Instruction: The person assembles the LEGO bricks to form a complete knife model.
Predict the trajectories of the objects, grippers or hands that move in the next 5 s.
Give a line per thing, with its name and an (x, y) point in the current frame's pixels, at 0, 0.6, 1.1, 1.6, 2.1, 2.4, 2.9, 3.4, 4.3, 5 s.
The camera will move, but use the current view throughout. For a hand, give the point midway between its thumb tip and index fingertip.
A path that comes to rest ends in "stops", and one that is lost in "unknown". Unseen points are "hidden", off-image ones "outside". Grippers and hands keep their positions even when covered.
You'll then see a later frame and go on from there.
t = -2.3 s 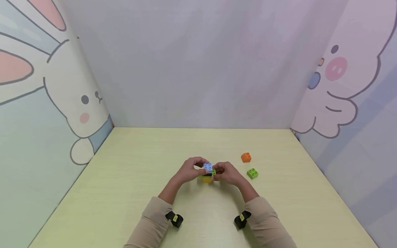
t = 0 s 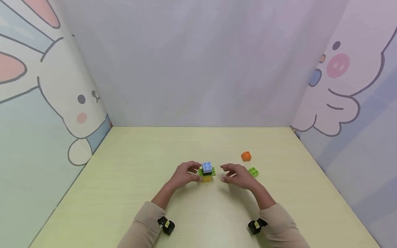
lime green square brick: (253, 172) (253, 172) (253, 172) (253, 172) (253, 172) (253, 172) (253, 172) (253, 173) (253, 169) (240, 166)
right hand: (222, 175) (231, 173) (242, 174) (251, 173) (256, 172) (257, 172) (256, 174) (257, 175) (256, 171) (244, 169)

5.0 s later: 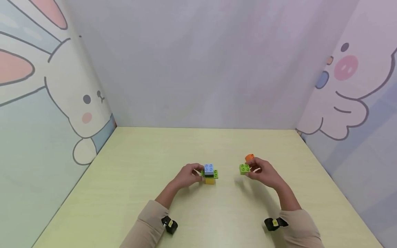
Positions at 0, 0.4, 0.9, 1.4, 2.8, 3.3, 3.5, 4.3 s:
lime green square brick: (244, 169) (238, 167) (230, 166) (222, 165) (211, 166) stops
right hand: (248, 172) (241, 170) (232, 168) (224, 167) (213, 168) stops

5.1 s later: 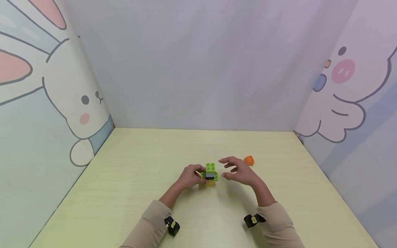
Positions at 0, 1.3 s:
right hand: (222, 170) (246, 166)

